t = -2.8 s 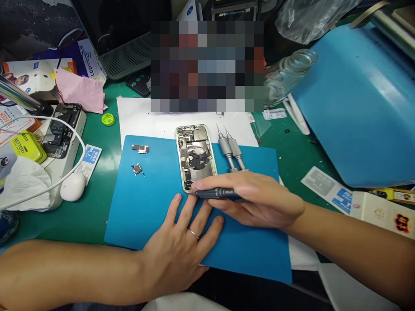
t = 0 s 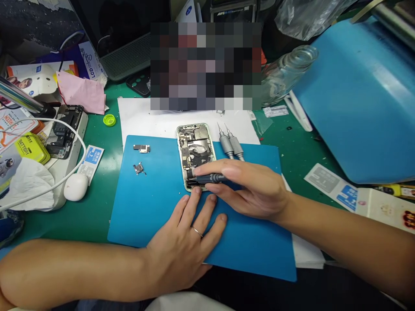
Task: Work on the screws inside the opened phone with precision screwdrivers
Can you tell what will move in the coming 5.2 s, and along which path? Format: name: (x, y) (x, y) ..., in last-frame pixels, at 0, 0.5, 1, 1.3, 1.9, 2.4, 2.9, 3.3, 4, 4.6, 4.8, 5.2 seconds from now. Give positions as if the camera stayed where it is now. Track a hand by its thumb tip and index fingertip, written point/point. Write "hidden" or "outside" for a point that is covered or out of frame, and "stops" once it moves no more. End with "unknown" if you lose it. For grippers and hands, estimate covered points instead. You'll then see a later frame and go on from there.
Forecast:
dark gray precision screwdriver: (211, 178) (200, 180) (189, 186) (190, 180) (194, 179) (195, 178) (200, 177) (199, 176) (202, 171) (201, 171) (196, 180) (191, 185)
right hand: (208, 186)/(224, 170) (199, 188)/(203, 174) (195, 190)/(182, 184) (195, 183)/(188, 174) (194, 181)/(190, 170) (191, 184)/(187, 171) (195, 178)/(192, 163) (196, 180)/(194, 165) (196, 176)/(205, 150) (194, 177)/(203, 155) (190, 184)/(195, 171) (189, 187)/(189, 182)

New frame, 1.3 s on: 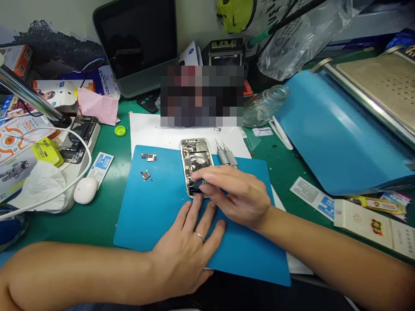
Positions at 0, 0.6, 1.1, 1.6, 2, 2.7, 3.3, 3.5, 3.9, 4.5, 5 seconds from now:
dark gray precision screwdriver: (198, 184) (202, 182) (203, 182) (206, 181) (205, 181) (207, 176) (207, 177) (203, 184) (199, 188) (208, 178) (211, 180)
right hand: (200, 188)/(199, 177) (199, 186)/(201, 174) (197, 189)/(198, 174) (200, 184)/(202, 167) (201, 186)/(205, 169) (201, 183)/(213, 158) (199, 184)/(211, 162) (196, 189)/(206, 174) (195, 192)/(201, 182) (199, 185)/(213, 166) (201, 185)/(216, 167)

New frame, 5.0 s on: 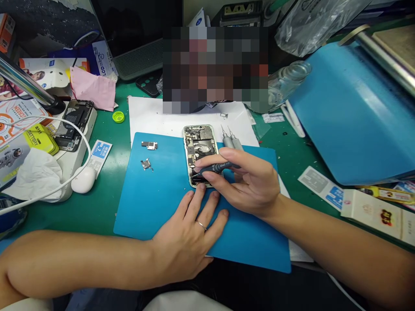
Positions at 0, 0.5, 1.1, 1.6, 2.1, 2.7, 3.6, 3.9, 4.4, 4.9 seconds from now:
dark gray precision screwdriver: (216, 168) (209, 179) (204, 175) (206, 172) (212, 170) (217, 169) (234, 167) (238, 169) (216, 166) (186, 160)
right hand: (204, 174)/(224, 152) (199, 185)/(209, 175) (191, 182)/(189, 176) (193, 178)/(193, 173) (200, 177)/(200, 169) (203, 173)/(203, 166) (207, 174)/(243, 145) (211, 172)/(217, 163) (206, 165)/(197, 158) (192, 166)/(175, 165)

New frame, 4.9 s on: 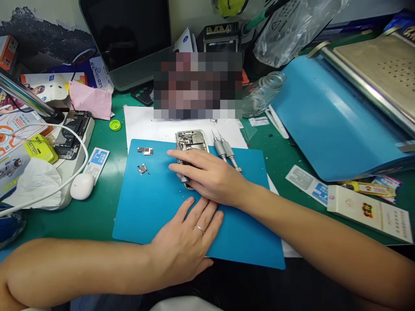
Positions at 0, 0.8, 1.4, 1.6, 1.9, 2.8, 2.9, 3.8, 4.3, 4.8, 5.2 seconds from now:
silver-gray precision screwdriver: (228, 151) (228, 151) (228, 151) (228, 151) (236, 155) (250, 134) (244, 138) (203, 189) (236, 198) hidden (231, 167)
right hand: (186, 170)/(171, 170) (183, 171)/(171, 169) (225, 141)/(218, 145) (227, 143)/(229, 145) (225, 143)/(229, 146) (242, 129)/(220, 130) (240, 136)/(218, 136) (197, 195)/(188, 197) (209, 194)/(201, 189) (218, 175)/(247, 145) (209, 183)/(236, 161)

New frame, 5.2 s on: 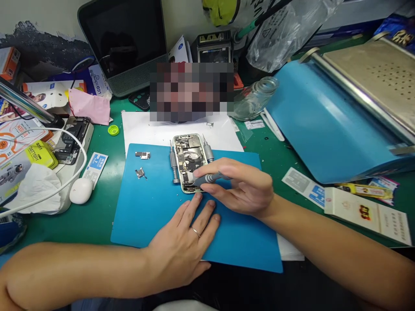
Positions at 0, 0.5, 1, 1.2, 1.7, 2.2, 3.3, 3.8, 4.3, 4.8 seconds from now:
silver-gray precision screwdriver: (211, 178) (204, 179) (201, 180) (201, 181) (200, 183) (200, 184) (201, 179) (197, 182) (198, 177) (203, 175)
right hand: (203, 187)/(224, 168) (200, 186)/(210, 171) (199, 185)/(200, 171) (198, 187)/(199, 174) (189, 188)/(195, 177) (195, 189)/(197, 183) (197, 185)/(200, 179) (195, 188)/(195, 179) (202, 182)/(201, 170) (200, 179)/(209, 158)

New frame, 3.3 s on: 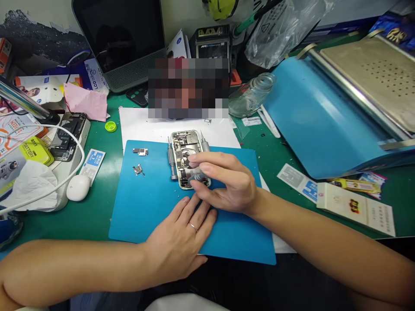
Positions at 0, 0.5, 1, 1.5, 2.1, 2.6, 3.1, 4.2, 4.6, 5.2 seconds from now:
silver-gray precision screwdriver: (198, 175) (195, 178) (197, 173) (201, 171) (197, 179) (204, 167) (207, 161) stops
right hand: (194, 181)/(198, 174) (192, 184)/(193, 175) (200, 178)/(198, 165) (197, 175)/(207, 153) (191, 189)/(192, 167) (196, 177)/(203, 153) (198, 169)/(210, 144) (198, 172)/(208, 147) stops

